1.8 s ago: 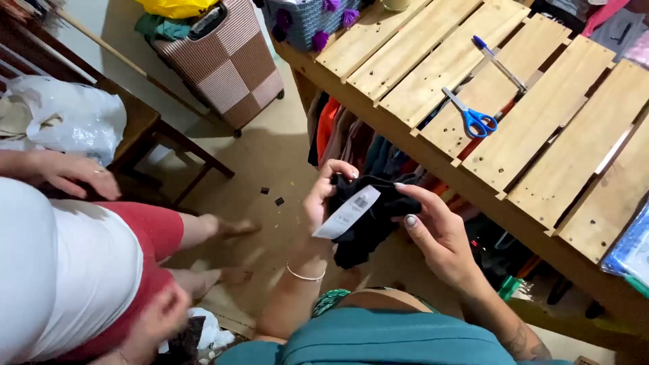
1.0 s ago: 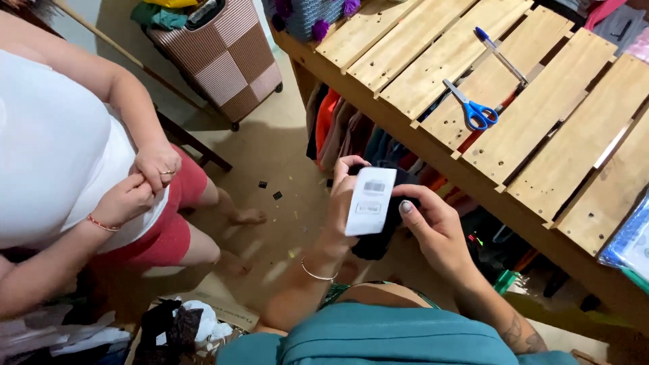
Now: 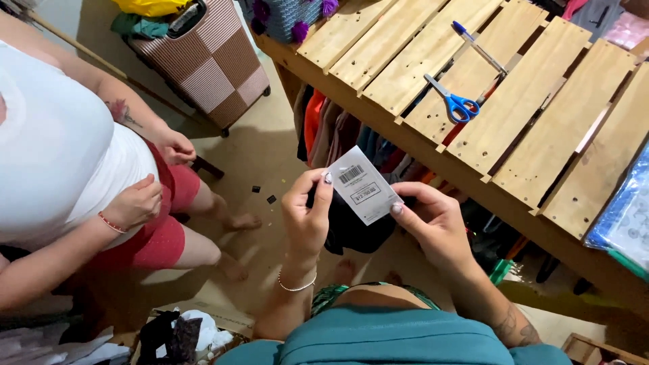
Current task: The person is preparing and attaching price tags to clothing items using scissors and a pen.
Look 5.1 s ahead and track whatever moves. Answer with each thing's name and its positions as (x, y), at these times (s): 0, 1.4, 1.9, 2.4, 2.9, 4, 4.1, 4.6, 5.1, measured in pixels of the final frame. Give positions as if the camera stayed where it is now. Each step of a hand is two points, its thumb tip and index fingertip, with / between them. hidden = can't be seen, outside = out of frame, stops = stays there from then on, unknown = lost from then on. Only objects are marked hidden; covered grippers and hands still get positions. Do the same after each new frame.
black garment: (357, 231) (357, 237) (358, 237) (356, 242) stops
white barcode price tag: (362, 186) (373, 194) (376, 195) (377, 200) (379, 201) (381, 206) stops
left hand: (325, 175)/(339, 178) (338, 176)/(350, 194) (343, 178)/(354, 197) (345, 180)/(353, 199) (346, 180)/(352, 198) (351, 183)/(357, 200) stops
right hand: (383, 205)/(378, 191) (403, 207)/(389, 200) (407, 206)/(393, 204) (395, 209)/(388, 211) (400, 216)/(391, 209) (403, 223)/(390, 216) (404, 222)/(392, 216) (401, 229)/(388, 222) (401, 227)/(388, 219)

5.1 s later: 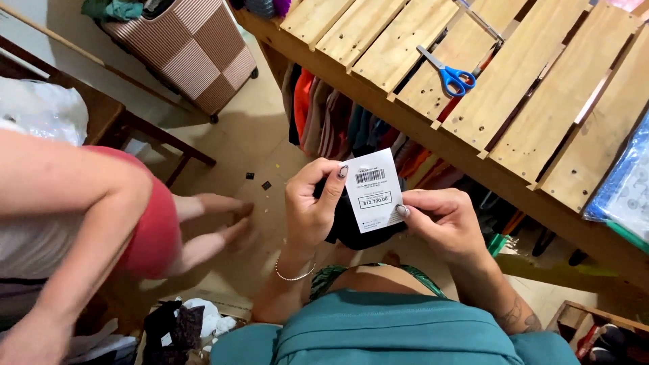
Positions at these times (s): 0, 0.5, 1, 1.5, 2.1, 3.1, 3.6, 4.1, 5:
black garment: (351, 229) (351, 228) (352, 233) (353, 231) (359, 227) (369, 220) (351, 212) (347, 222) (368, 221)
white barcode price tag: (374, 190) (374, 188) (373, 193) (374, 191) (382, 188) (390, 176) (377, 179) (380, 187) (401, 183)
blue-handled scissors: (448, 74) (448, 74) (448, 74) (448, 74) (448, 74) (448, 74) (448, 74) (446, 70) (473, 83)
left hand: (342, 165)/(350, 180) (342, 164)/(350, 178) (342, 167)/(350, 181) (344, 167)/(351, 180) (352, 166)/(360, 174) (379, 188)/(377, 140) (359, 175)/(367, 146) (357, 176)/(371, 149) (378, 173)/(387, 147)
right hand: (396, 210)/(381, 202) (403, 212)/(388, 205) (395, 214)/(380, 206) (402, 214)/(388, 203) (409, 209)/(394, 201) (425, 186)/(412, 166) (466, 108)/(460, 100) (443, 87)/(450, 85) (480, 97)/(481, 81)

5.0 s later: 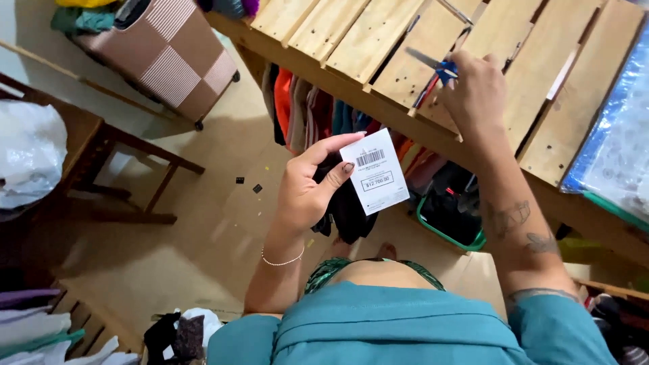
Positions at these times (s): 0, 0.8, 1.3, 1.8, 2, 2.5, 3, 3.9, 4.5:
black garment: (347, 211) (376, 194) (348, 203) (317, 222) (311, 221) (309, 217) (312, 220) (308, 224) (285, 242)
white barcode price tag: (375, 171) (410, 166) (356, 151) (327, 175) (318, 172) (318, 168) (319, 168) (316, 174) (285, 192)
blue-handled scissors: (442, 68) (515, 190) (382, 228) (336, 221) (326, 217) (325, 210) (326, 212) (320, 212) (286, 221)
left hand: (352, 163)/(359, 137) (394, 162)/(399, 131) (333, 161)/(328, 170) (310, 182)/(308, 204) (300, 181)/(301, 205) (298, 178)/(303, 193) (299, 180)/(305, 193) (296, 185)/(301, 197) (270, 204)/(278, 220)
right hand: (452, 82)/(452, 66) (463, 191)/(486, 176) (380, 256)/(363, 242) (345, 243)/(333, 222) (337, 238)/(328, 224) (335, 232)/(326, 219) (338, 233)/(327, 217) (325, 236)/(319, 217) (293, 246)/(286, 228)

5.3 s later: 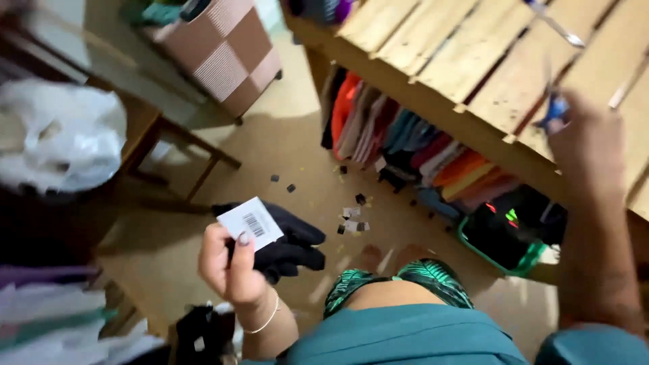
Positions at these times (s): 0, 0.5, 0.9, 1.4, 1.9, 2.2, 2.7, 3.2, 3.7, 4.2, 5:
black garment: (286, 243) (444, 79) (454, 94) (462, 104) (459, 122) (461, 130) (463, 126) stops
white barcode price tag: (250, 224) (507, 125) (520, 102) (514, 110) (507, 112) stops
blue-handled scissors: (553, 103) outside outside stops
blue-capped ballpoint pen: (556, 24) (556, 24) (548, 17) (585, 18) (609, 39) (604, 34) (583, 70) (582, 72) (585, 72) stops
left hand: (248, 241)/(246, 240) (485, 129)/(478, 137) (505, 101)/(500, 109) (499, 110)/(500, 113) (505, 126)/(499, 116) (513, 134)/(508, 118) (520, 133)/(511, 117) (503, 134)/(510, 118) stops
right hand: (559, 120)/(551, 88) outside (565, 46)/(574, 38) (566, 35)/(579, 29) (540, 68)/(549, 64) (554, 66)/(556, 54) (512, 106)/(519, 102) (509, 105)/(516, 102) (507, 108)/(518, 103) (508, 106)/(520, 102) (511, 106)/(524, 103)

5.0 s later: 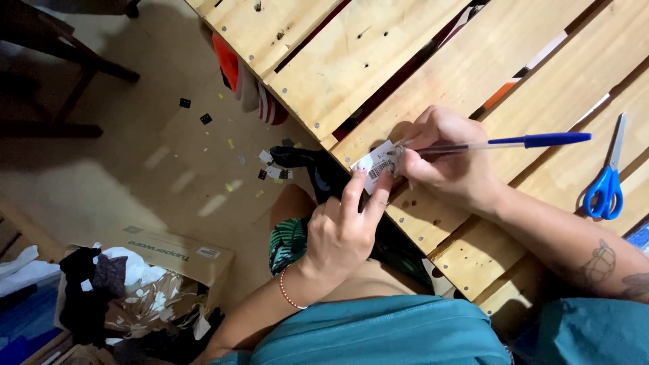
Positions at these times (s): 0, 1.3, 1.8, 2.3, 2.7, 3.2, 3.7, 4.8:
black garment: (320, 169) (320, 169) (318, 169) (306, 170) (302, 201) outside outside outside
white barcode price tag: (377, 164) (378, 163) (378, 163) (380, 164) (360, 191) (281, 338) outside outside
blue-capped ballpoint pen: (495, 144) (495, 140) (494, 134) (474, 93) (467, 118) (450, 138) (450, 138) hidden
left hand: (370, 199)/(388, 175) (370, 198)/(388, 174) (370, 198)/(387, 173) (377, 191)/(381, 176) (354, 210)/(362, 207) (296, 345)/outside outside outside
right hand: (397, 150)/(413, 152) (407, 142)/(421, 142) (402, 137)/(413, 135) (480, 177)/(480, 134) (446, 193)/(487, 162) outside/(183, 348) outside outside

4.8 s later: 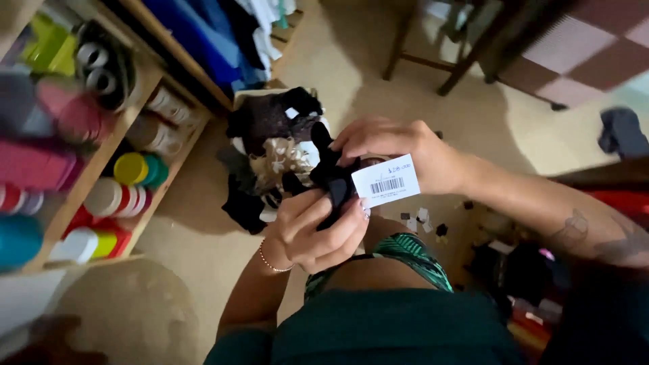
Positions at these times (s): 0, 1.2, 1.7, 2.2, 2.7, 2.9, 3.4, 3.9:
black garment: (333, 177) (257, 137) (269, 62) (269, 62) hidden hidden hidden hidden
white barcode price tag: (386, 181) (258, 133) hidden hidden hidden hidden hidden hidden
left hand: (354, 193)/(366, 220) (220, 168)/(218, 169) (326, 46)/(316, 36) outside outside outside outside outside
right hand: (356, 179)/(345, 165) (301, 121)/(281, 117) outside outside outside outside outside (645, 16)/outside

